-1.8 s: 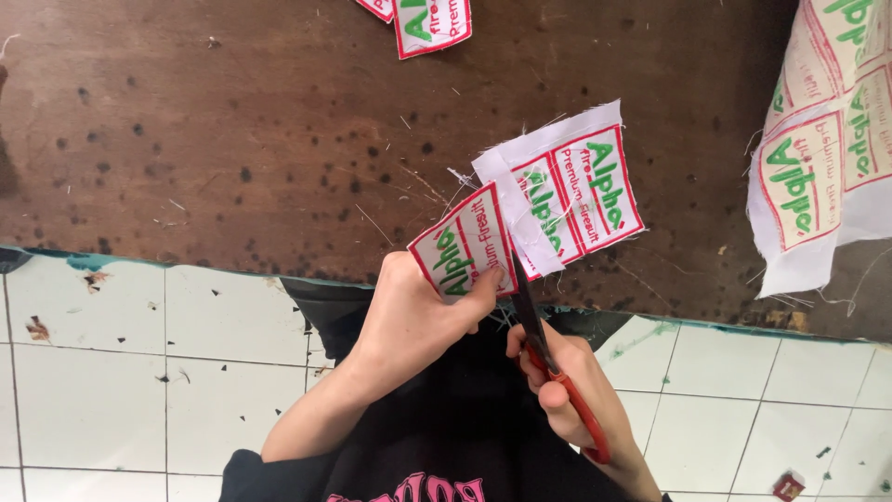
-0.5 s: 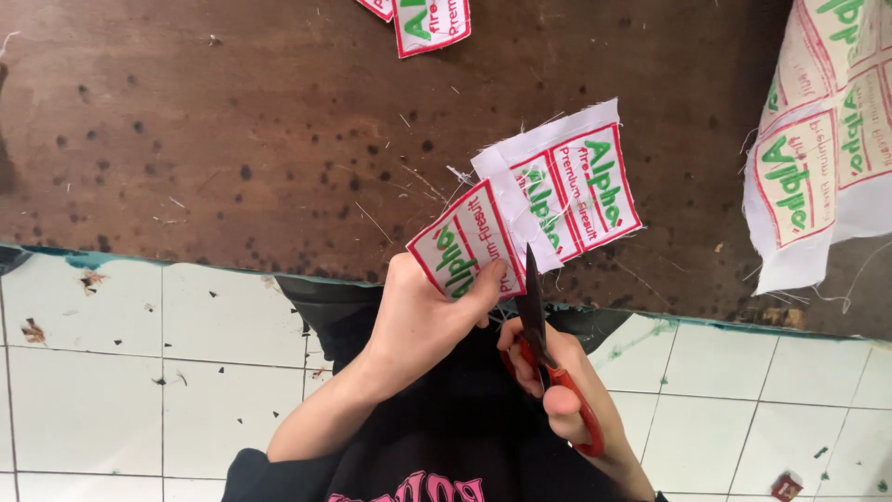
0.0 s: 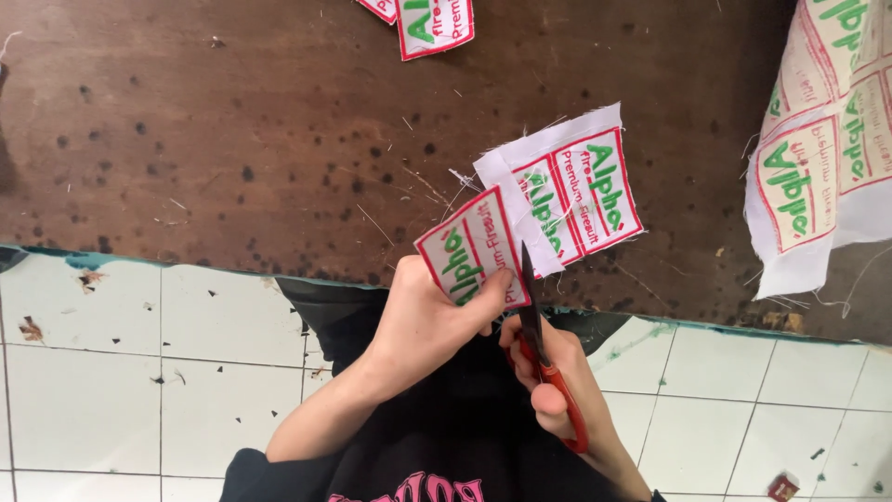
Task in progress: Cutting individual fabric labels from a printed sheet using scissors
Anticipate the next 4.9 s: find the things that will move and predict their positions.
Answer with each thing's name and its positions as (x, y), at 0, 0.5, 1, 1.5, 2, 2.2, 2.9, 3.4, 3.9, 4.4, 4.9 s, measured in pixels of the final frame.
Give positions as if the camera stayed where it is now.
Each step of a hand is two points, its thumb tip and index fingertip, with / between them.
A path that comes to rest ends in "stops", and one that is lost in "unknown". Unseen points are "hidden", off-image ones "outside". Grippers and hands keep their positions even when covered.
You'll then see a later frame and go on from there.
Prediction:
red-handled scissors: (539, 349) (541, 343) (542, 346) (540, 345) (540, 344) (541, 348) (543, 350) (544, 343) (547, 344) (545, 339) (555, 331)
single Alpha fabric label: (474, 255) (476, 257) (480, 265) (484, 273) (485, 280) (490, 288) (492, 298) (497, 303) (500, 311) (501, 317) (501, 303)
left hand: (502, 273)/(488, 299) (503, 268)/(497, 279) (509, 271)/(497, 286) (513, 278)/(499, 295) (508, 262)/(494, 275) (513, 271)/(494, 283) (520, 280)/(493, 295) (516, 263)/(493, 280) (520, 270)/(489, 290) (522, 278)/(489, 297) (512, 269)/(500, 281)
right hand: (558, 400)/(508, 355) (556, 386)/(510, 353) (557, 387)/(503, 350) (553, 386)/(495, 338) (549, 387)/(494, 336) (551, 390)/(501, 348) (556, 389)/(518, 364) (553, 387)/(505, 352) (560, 393)/(499, 344) (559, 388)/(481, 309) (577, 368)/(532, 357)

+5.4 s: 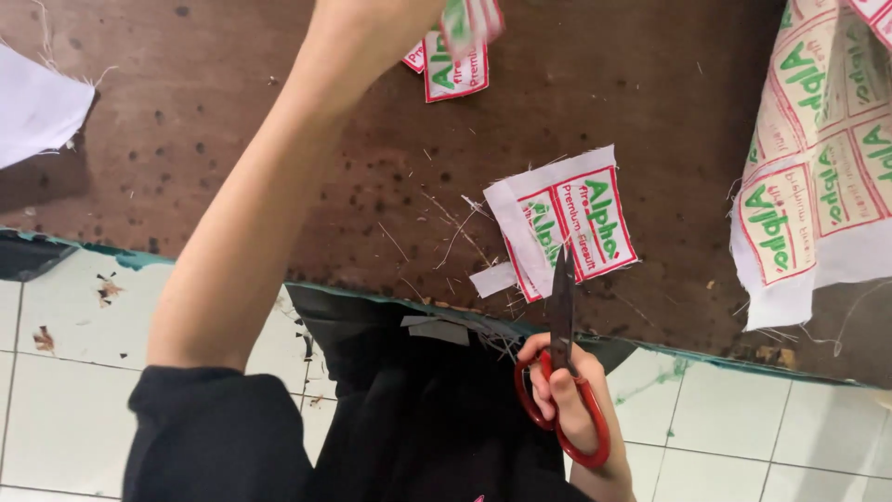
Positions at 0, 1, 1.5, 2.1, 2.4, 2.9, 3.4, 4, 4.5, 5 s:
red-handled scissors: (560, 349) (589, 348) (630, 361) (654, 337) (622, 329) (562, 366) (560, 352) stops
single Alpha fabric label: (471, 20) (455, 48) stops
white fabric piece with two Alpha labels: (563, 223) (562, 247) (598, 262) (607, 277) (557, 235) (525, 203) (528, 209) (532, 216) (525, 220) (532, 236)
left hand: (471, 78)/(462, 73) (565, 202)/(521, 186) (551, 266)/(560, 258) (529, 323)/(543, 271) (535, 275)/(540, 282) (527, 258)/(527, 260) (538, 266)/(544, 265) (537, 272)/(541, 277) (531, 265)/(535, 255) (531, 265)/(533, 270)
right hand: (555, 371)/(521, 359) (588, 360)/(544, 351) (616, 372)/(610, 317) (615, 322)/(600, 334) (630, 353)/(571, 324) (583, 409)/(511, 345) (579, 389)/(520, 355) (582, 393)/(510, 345) (564, 379)/(520, 355) (572, 391)/(511, 351)

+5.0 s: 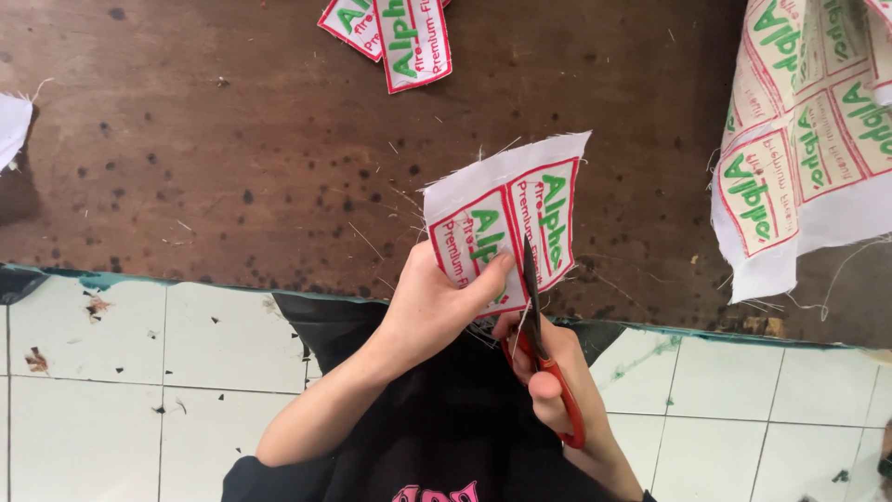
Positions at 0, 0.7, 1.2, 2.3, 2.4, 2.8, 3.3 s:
white fabric piece with two Alpha labels: (507, 226) (528, 251) (508, 258) (511, 271) (511, 267) (502, 265) (504, 279)
left hand: (508, 257)/(511, 261) (517, 276)/(518, 279) (500, 248)/(494, 260) (509, 262)/(490, 281) (508, 262)/(493, 278) (499, 242)/(478, 259) (503, 253)/(471, 271)
right hand: (552, 385)/(495, 343) (552, 375)/(522, 367) (544, 389)/(485, 337) (545, 373)/(484, 344) (544, 368)/(482, 336) (544, 387)/(519, 369) (544, 378)/(507, 364)

